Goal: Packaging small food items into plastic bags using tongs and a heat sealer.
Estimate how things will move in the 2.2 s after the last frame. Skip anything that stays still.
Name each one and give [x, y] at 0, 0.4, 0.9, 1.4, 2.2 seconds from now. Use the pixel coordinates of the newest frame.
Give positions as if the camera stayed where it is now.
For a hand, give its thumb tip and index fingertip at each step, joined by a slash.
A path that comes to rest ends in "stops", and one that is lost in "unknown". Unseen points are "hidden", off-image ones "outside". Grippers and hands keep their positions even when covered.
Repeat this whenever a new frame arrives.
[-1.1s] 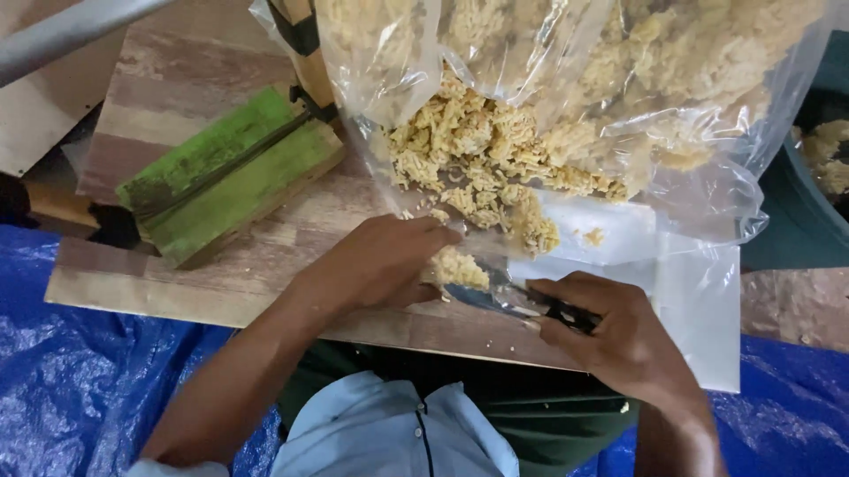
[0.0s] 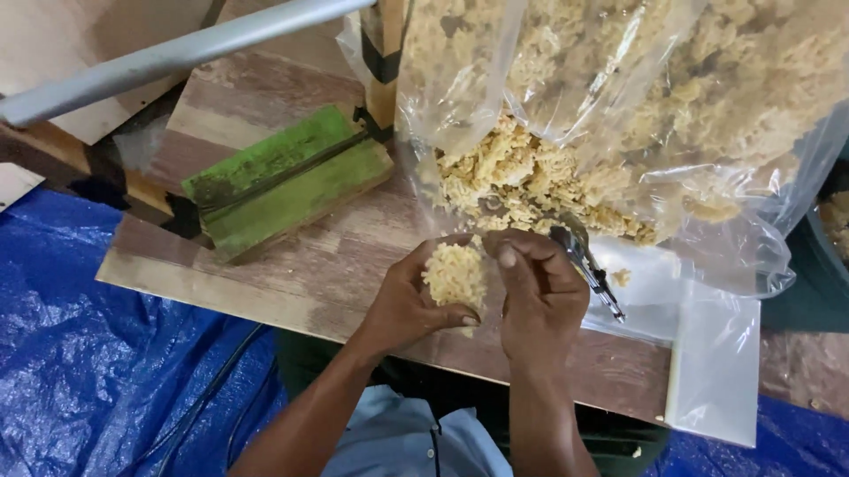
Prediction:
small clear plastic bag of snacks: [455, 276] [455, 270] [429, 262] [416, 258] [377, 240]
left hand: [478, 321]/[466, 238] [430, 252]/[431, 220] [382, 242]/[394, 234] [385, 232]/[390, 222] [315, 196]/[318, 181]
right hand: [508, 253]/[509, 249] [505, 249]/[516, 233] [499, 241]/[499, 230] [477, 226]/[478, 229] [440, 184]/[458, 182]

